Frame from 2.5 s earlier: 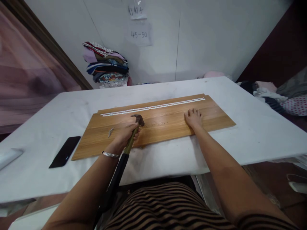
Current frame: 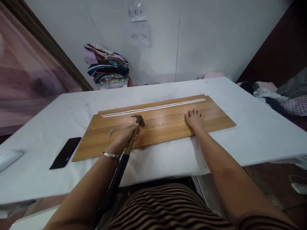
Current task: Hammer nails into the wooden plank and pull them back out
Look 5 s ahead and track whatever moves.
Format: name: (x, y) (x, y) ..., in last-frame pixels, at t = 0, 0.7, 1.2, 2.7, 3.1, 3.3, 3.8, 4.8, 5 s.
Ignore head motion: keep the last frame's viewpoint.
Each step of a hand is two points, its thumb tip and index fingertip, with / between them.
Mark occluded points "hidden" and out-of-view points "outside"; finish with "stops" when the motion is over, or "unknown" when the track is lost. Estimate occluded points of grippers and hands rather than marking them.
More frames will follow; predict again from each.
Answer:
claw hammer with yellow and black handle: (127, 151) (127, 152) (127, 151) (128, 151) (128, 151) (128, 150) (145, 134) (160, 151) (160, 151)
left hand: (141, 124)/(139, 127) (140, 124)/(139, 127) (140, 124)/(139, 127) (141, 124)/(139, 128) (141, 124)/(139, 128) (140, 122)/(140, 125) (145, 106)/(144, 109) (136, 131)/(140, 130) (137, 131)/(140, 129)
right hand: (187, 114)/(188, 114) (187, 114)/(188, 114) (187, 114)/(188, 114) (187, 114)/(188, 114) (187, 114)/(188, 114) (187, 114)/(188, 114) (159, 121)/(157, 123) (147, 142)/(153, 142) (148, 143)/(152, 144)

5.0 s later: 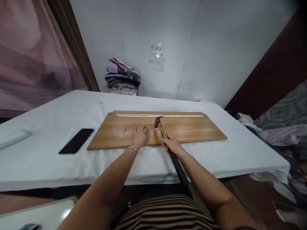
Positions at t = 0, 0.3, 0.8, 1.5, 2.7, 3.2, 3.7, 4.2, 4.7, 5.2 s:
left hand: (148, 132)/(149, 131) (148, 132)/(150, 130) (148, 133)/(150, 131) (148, 133)/(150, 131) (148, 133)/(150, 133) (137, 127)/(139, 125) (129, 128)/(130, 130) (121, 129)/(123, 128) (125, 130)/(126, 131) (127, 130)/(128, 132)

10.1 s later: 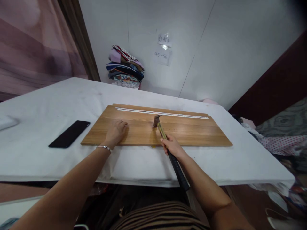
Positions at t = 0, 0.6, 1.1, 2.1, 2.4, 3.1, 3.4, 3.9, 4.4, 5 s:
left hand: (127, 126)/(128, 127) (128, 126)/(128, 128) (117, 123)/(120, 120) (127, 128)/(119, 121) (122, 119)/(122, 120) (129, 127)/(127, 130) (125, 127)/(125, 129) stops

